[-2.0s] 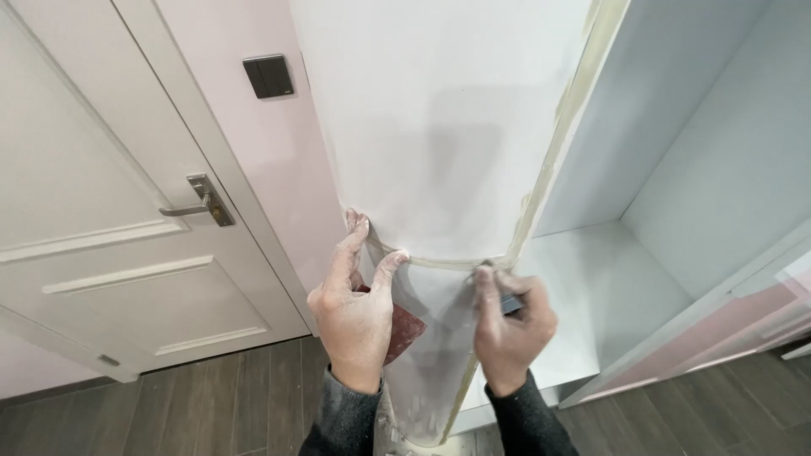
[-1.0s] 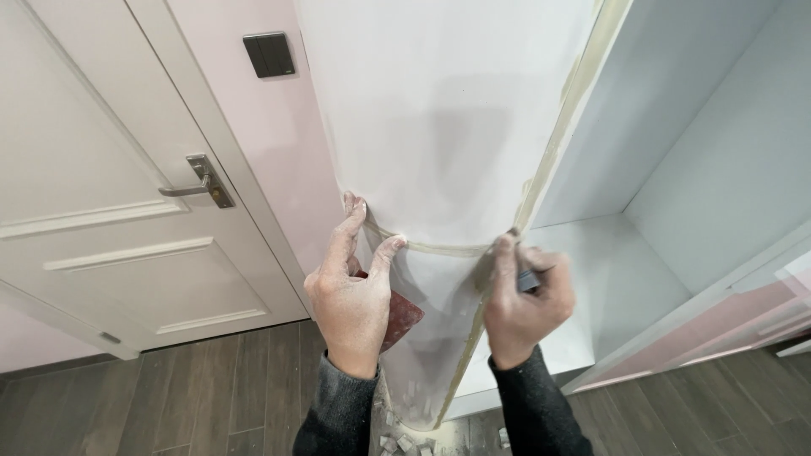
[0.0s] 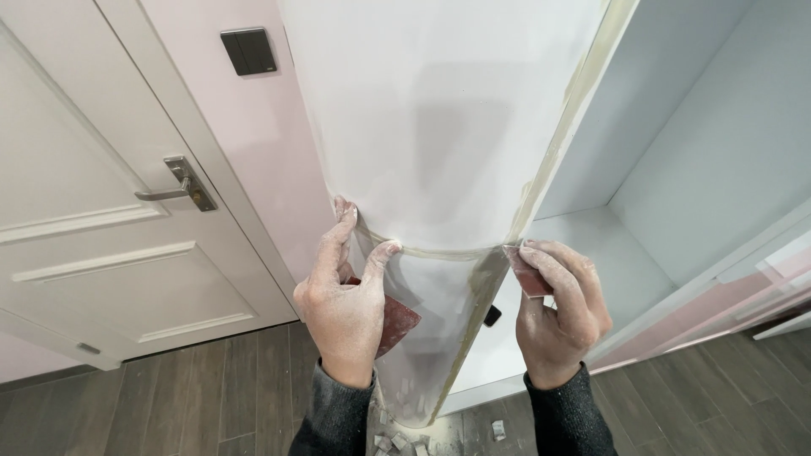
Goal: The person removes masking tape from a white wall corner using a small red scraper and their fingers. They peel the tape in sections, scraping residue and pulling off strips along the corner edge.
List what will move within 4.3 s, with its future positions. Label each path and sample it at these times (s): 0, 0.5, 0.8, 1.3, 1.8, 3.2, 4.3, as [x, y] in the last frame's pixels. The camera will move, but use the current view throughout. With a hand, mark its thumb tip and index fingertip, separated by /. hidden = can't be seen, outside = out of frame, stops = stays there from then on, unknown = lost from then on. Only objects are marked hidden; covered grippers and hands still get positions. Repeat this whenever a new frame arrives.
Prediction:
small folded sandpaper piece: [528, 274] [521, 274] [520, 279] [522, 277] [503, 281] [531, 278] [509, 279]
right hand: [517, 251]/[525, 254] [511, 251]/[520, 252] [519, 256]/[524, 259] [517, 256]/[526, 253] [504, 265]/[515, 261] [513, 256]/[519, 278] [499, 255]/[509, 290]

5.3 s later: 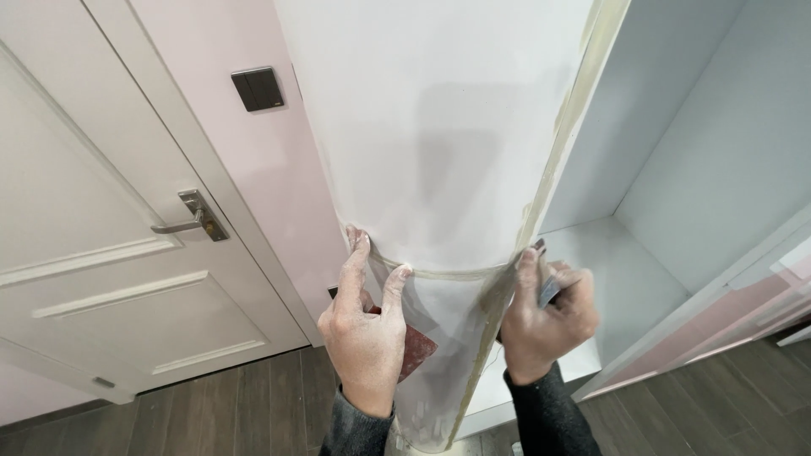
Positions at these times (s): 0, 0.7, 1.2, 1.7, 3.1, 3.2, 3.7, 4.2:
large red sandpaper piece: [414, 348] [410, 341] [409, 341] [406, 344] [407, 346] [408, 344] [404, 342] [398, 348]
small folded sandpaper piece: [545, 277] [462, 314] [496, 304] [527, 286] [550, 278] [497, 308] [517, 294] [547, 281]
right hand: [536, 252]/[538, 294] [441, 296]/[451, 319] [478, 281]/[474, 304] [509, 260]/[506, 294] [538, 249]/[528, 288] [482, 284]/[473, 313] [500, 267]/[489, 292] [530, 256]/[517, 281]

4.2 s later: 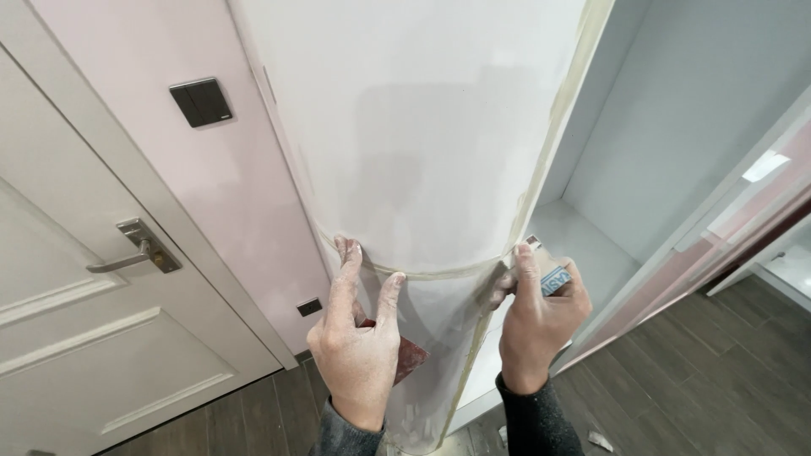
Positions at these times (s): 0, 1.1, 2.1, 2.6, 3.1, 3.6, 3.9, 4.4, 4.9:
large red sandpaper piece: [408, 357] [408, 363] [413, 369] [415, 371] [411, 371] stops
small folded sandpaper piece: [546, 267] [514, 280] [490, 295] [481, 289] [490, 291] [489, 276] [484, 275] [469, 292] [456, 298]
right hand: [527, 245]/[517, 271] [502, 270]/[503, 295] [476, 280]/[488, 281] [468, 277]/[483, 273] [473, 278]/[486, 277] [482, 272]/[492, 271] [477, 267]/[487, 274] [455, 283]/[466, 279] [441, 287]/[452, 286]

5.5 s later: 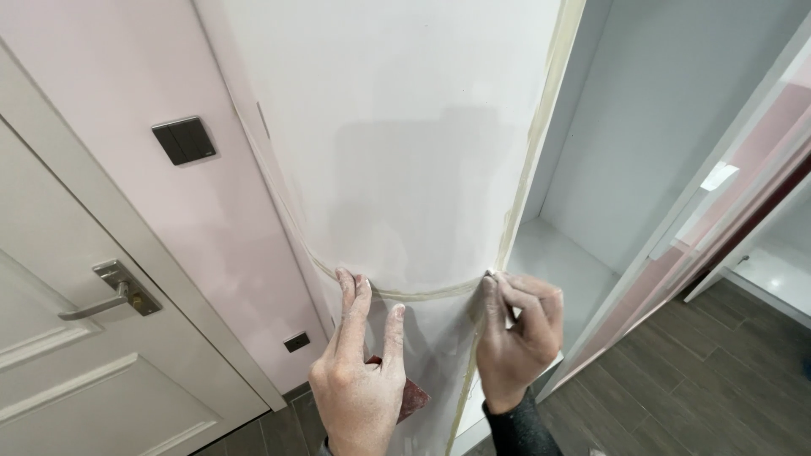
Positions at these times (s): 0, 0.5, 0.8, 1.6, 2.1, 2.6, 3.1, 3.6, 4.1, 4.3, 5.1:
large red sandpaper piece: [414, 398] [411, 397] [414, 395] [419, 404] [420, 416] outside outside outside outside outside [525, 439]
small folded sandpaper piece: [502, 299] [507, 292] [482, 323] [474, 330] [481, 326] [475, 324] [444, 322] [465, 324] [473, 416] [480, 399] [493, 321]
left hand: [395, 310]/[366, 281] [394, 309]/[368, 282] [396, 307]/[367, 281] [402, 313]/[371, 286] [399, 326]/[383, 305] [388, 357]/[376, 333] [329, 387]/[320, 370] [309, 412]/[295, 383] outside/[417, 408] [471, 444]/[436, 397] [511, 357]/[513, 351]
right hand: [488, 281]/[495, 289] [495, 280]/[502, 284] [463, 301]/[472, 308] [452, 317]/[459, 314] [460, 306]/[468, 312] [457, 297]/[463, 310] [428, 305]/[433, 304] [454, 309]/[453, 302] [480, 398]/[470, 404] [483, 383]/[476, 390] [518, 355]/[506, 352]

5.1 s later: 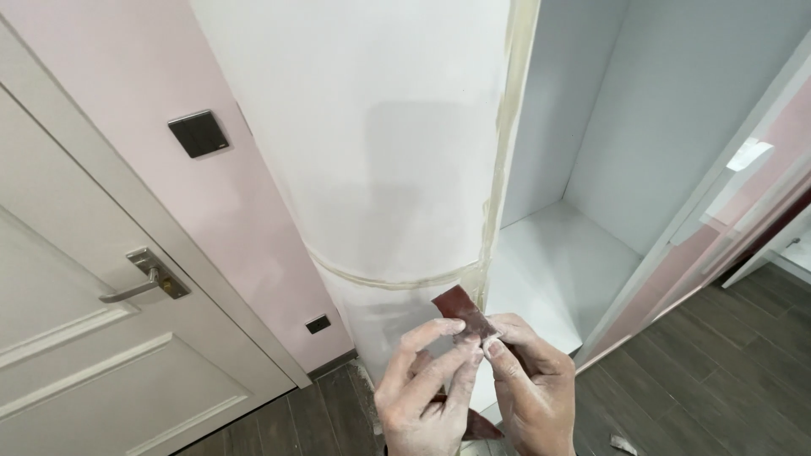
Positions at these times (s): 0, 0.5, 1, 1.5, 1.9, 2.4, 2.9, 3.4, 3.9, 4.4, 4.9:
large red sandpaper piece: [480, 427] [471, 442] [451, 453] [412, 450] [405, 398] [403, 388] stops
small folded sandpaper piece: [463, 312] [479, 339] [467, 343] [449, 285] [479, 272] [483, 278] [482, 279] [483, 279] [486, 272] [472, 273] [483, 273]
left hand: [473, 348]/[476, 343] [479, 353]/[464, 331] [463, 352]/[453, 345] [411, 356]/[397, 337] [413, 315]/[329, 277] [416, 314]/[339, 269] stops
right hand: [489, 345]/[478, 342] [484, 343]/[481, 337] [467, 354]/[477, 357] [451, 283]/[452, 282] [474, 270]/[483, 281] [483, 276]/[493, 275] [472, 289]/[503, 257] [480, 282]/[491, 272] [476, 276]/[494, 280] [463, 273]/[475, 272] [472, 271]/[493, 282]

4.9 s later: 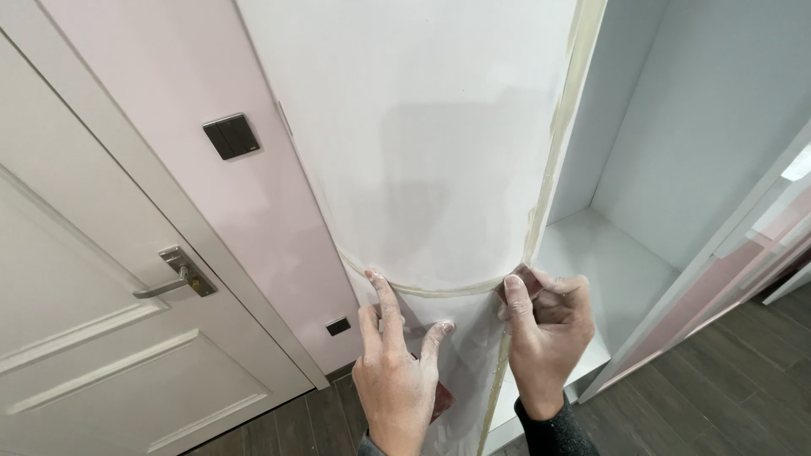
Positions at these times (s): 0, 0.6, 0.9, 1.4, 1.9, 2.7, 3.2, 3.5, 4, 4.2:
large red sandpaper piece: [441, 399] [440, 398] [435, 397] [416, 400] [439, 404] [445, 396] [444, 403] stops
small folded sandpaper piece: [526, 282] [458, 320] [455, 316] [446, 313] [494, 293] [503, 292] [514, 290] [513, 288] [535, 272] [539, 269]
left hand: [449, 321]/[373, 275] [432, 327]/[375, 271] [432, 325]/[377, 271] [414, 328]/[376, 270] [451, 330]/[375, 274] [451, 323]/[370, 272] stops
right hand: [514, 279]/[537, 292] [436, 312]/[449, 306] [435, 306]/[444, 303] [421, 307]/[432, 294] [482, 294]/[502, 293] [492, 294]/[511, 298] [502, 287]/[516, 297] [505, 287]/[514, 297] [521, 270]/[529, 285] [538, 259]/[551, 274]

